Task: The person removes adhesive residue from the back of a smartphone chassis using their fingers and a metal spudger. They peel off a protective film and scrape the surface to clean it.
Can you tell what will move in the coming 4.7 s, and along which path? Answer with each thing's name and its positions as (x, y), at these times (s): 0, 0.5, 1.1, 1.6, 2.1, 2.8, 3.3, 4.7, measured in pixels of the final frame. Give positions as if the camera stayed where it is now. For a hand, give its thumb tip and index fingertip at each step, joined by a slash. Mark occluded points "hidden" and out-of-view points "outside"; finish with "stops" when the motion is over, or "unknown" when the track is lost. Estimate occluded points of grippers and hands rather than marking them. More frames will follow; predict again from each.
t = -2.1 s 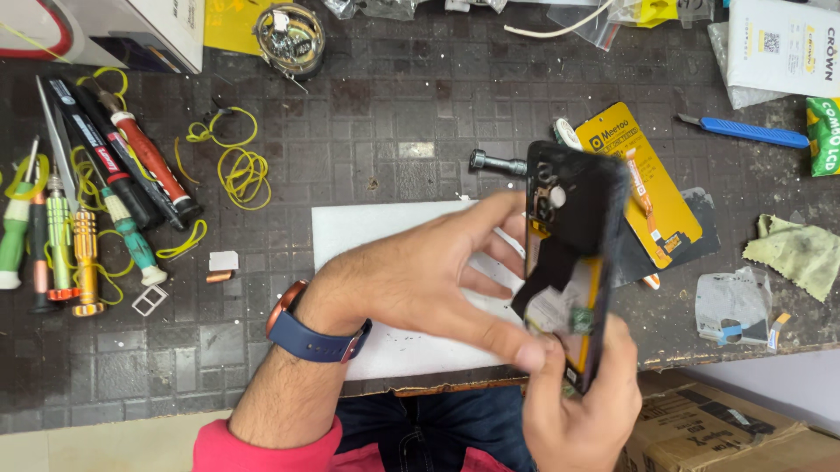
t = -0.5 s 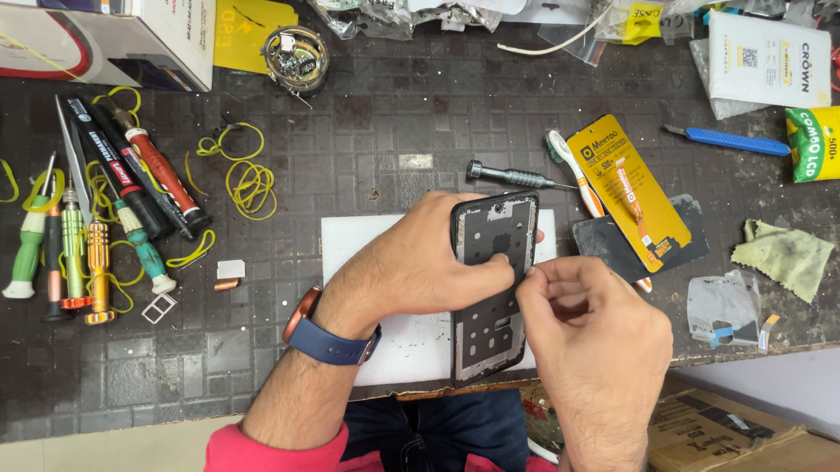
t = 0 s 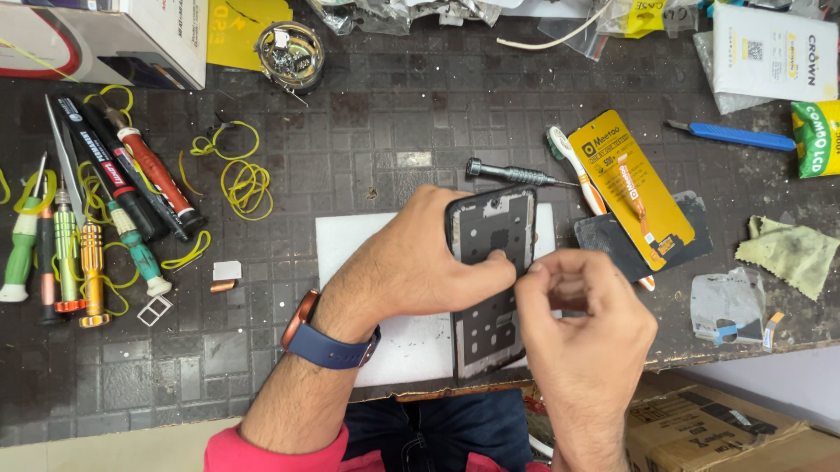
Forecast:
black smartphone chassis: (492, 282) (493, 296) (492, 302) (496, 296) (498, 297) (496, 299) (496, 302) (506, 295)
left hand: (501, 262)/(493, 254) (502, 273)/(486, 266) (503, 278)/(487, 270) (506, 271)/(491, 261) (505, 273)/(487, 268) (507, 270)/(497, 257) (504, 268)/(494, 265) (487, 305)/(474, 281)
right hand: (537, 260)/(547, 261) (529, 243)/(543, 248) (525, 244)/(538, 250) (544, 250)/(544, 248) (549, 299)/(546, 298) (536, 262)/(546, 256) (530, 261)/(543, 261) (320, 375)/(340, 305)

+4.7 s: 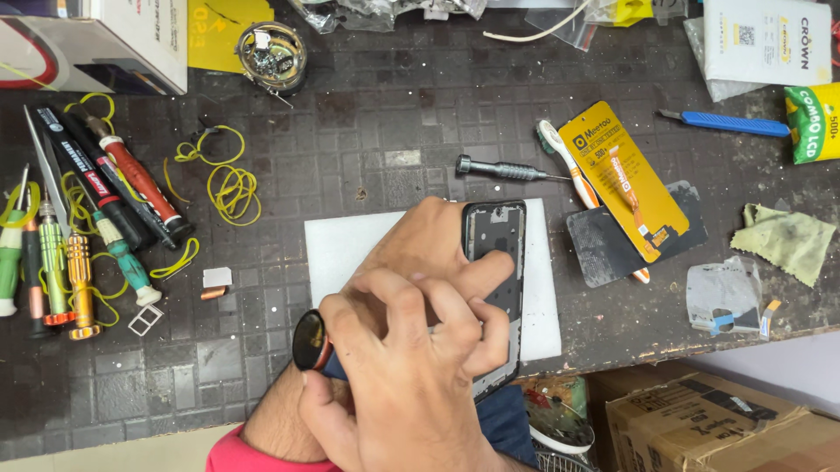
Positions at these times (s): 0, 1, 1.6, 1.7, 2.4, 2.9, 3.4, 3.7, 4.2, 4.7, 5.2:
black smartphone chassis: (496, 295) (529, 352) (499, 310) (496, 312) (494, 306) (494, 304) (493, 297) stops
left hand: (477, 306)/(463, 283) (538, 314)/(535, 298) (504, 267)/(502, 254) (498, 268)/(493, 255) (501, 260)/(486, 258) (498, 259)/(480, 258) (494, 255)/(476, 262) (493, 258)/(475, 265) (490, 257)/(470, 265) stops
right hand: (310, 384)/(327, 313) (555, 260)/(569, 253) (531, 213)/(543, 205) (528, 215)/(541, 204) (534, 223)/(545, 210) (546, 360)/(551, 347) (597, 400)/(609, 408) (528, 337)/(535, 325) (513, 328)/(529, 333) (518, 335)/(533, 335) (527, 368)/(536, 365)

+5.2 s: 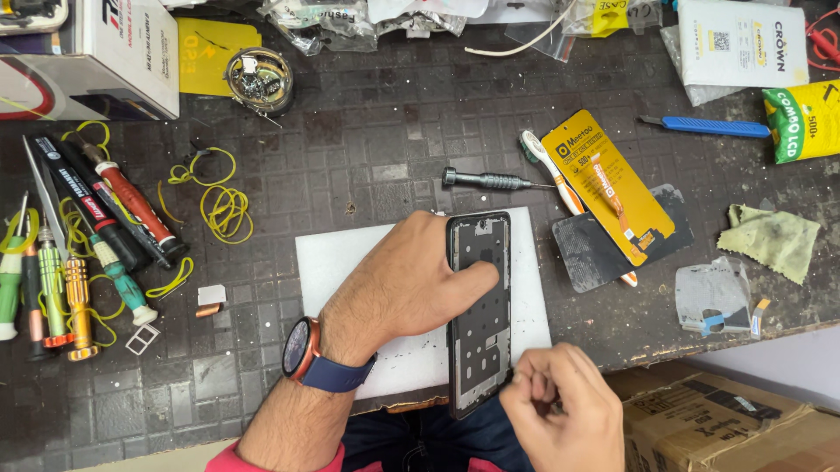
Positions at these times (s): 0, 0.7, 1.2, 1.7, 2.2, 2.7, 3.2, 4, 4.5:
right hand: (521, 380)/(529, 376) (513, 345)/(520, 336) (508, 346)/(524, 351) (513, 349)/(528, 350) (571, 380)/(558, 390) (498, 404)/(509, 386) (492, 400)/(504, 396) (505, 398)/(509, 386) (508, 392)/(501, 378)

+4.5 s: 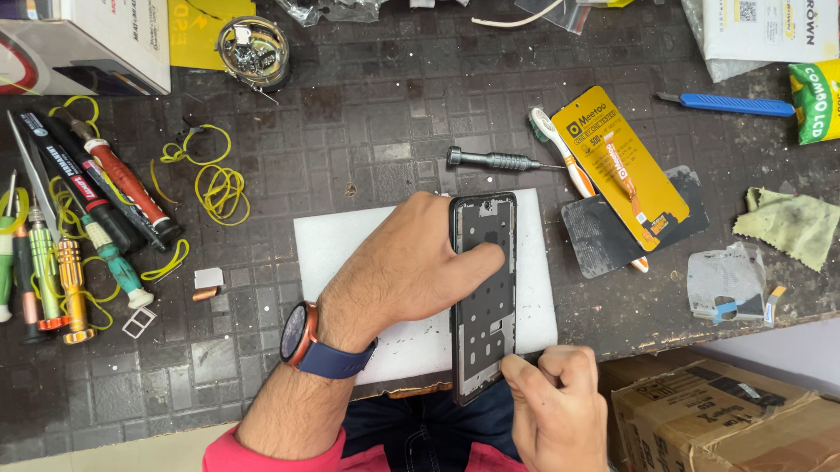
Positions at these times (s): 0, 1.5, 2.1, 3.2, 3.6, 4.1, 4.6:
right hand: (511, 376)/(503, 363) (509, 364)/(531, 369) (515, 371)/(532, 365) (523, 409)/(549, 414) (514, 374)/(520, 357) (508, 384)/(513, 373) (513, 376)/(522, 365)

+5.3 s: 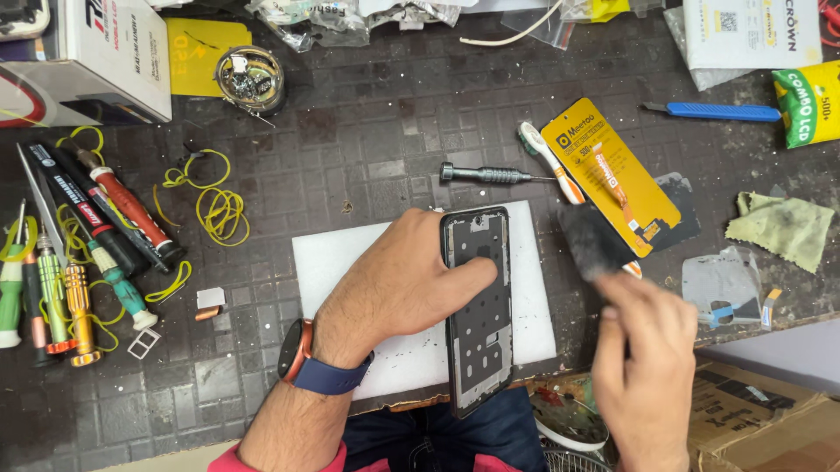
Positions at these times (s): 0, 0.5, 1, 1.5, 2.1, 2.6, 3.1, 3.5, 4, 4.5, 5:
black smartphone chassis: (478, 309) (477, 306) (476, 303) (455, 300) (433, 299) stops
black protective film sheet: (617, 233) (669, 171) (669, 171) (648, 173) (683, 160) (675, 213) stops
orange and white toothbrush: (574, 194) (574, 194) (575, 179) (574, 172) stops
thin metal spudger: hidden hidden (627, 212) (614, 225) (681, 214) (651, 377) (573, 414) (566, 425) (554, 436) (524, 444) (526, 431)
left hand: (478, 268)/(465, 278) (477, 265)/(458, 279) (479, 267)/(470, 267) (460, 266)/(451, 231) (446, 247)/(450, 189) (458, 256)/(435, 209) (460, 253)/(430, 212) stops
right hand: (610, 312)/(604, 276) (652, 253)/(652, 207) (633, 224)/(648, 208) (627, 231)/(640, 221) (692, 259)/(688, 216) (581, 370)/(589, 355) (518, 377)/(526, 372) (515, 391)/(524, 385) (514, 397)/(521, 399) (498, 395)/(504, 403) (494, 379)/(498, 383)

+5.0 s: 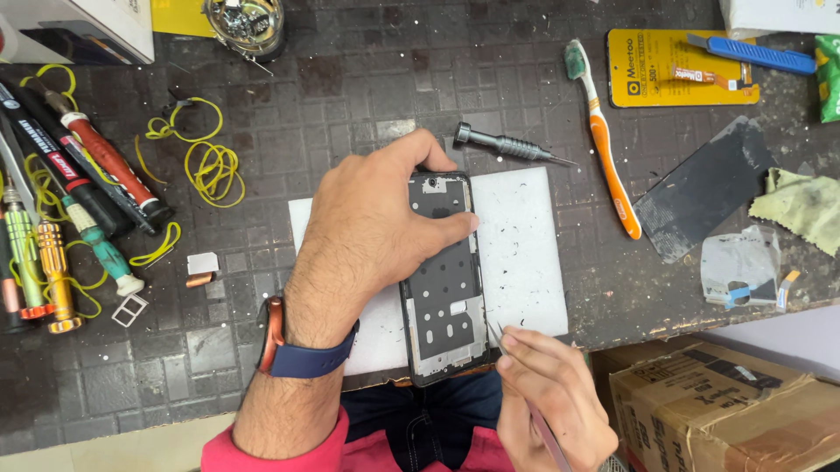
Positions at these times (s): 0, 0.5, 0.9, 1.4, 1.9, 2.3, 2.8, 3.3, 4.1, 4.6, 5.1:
thin metal spudger: (535, 413) (552, 394) (536, 363) (494, 307) (498, 315) (539, 355) (497, 305) (500, 302) (532, 310) (521, 300) (556, 119)
gray metal precision screwdriver: (507, 146) (507, 146) (507, 146) (507, 146) (507, 146) (507, 146) (507, 146) (507, 146) (507, 146) (507, 146) (505, 126)
right hand: (502, 359)/(508, 364) (509, 346)/(516, 348) (512, 340)/(519, 331) (486, 314)/(500, 307) (495, 330)/(505, 324) (511, 345)/(519, 341) (480, 321)/(501, 319) (480, 315)/(502, 317) (518, 322)/(518, 314) (506, 310)/(514, 308) (526, 139)/(550, 134)

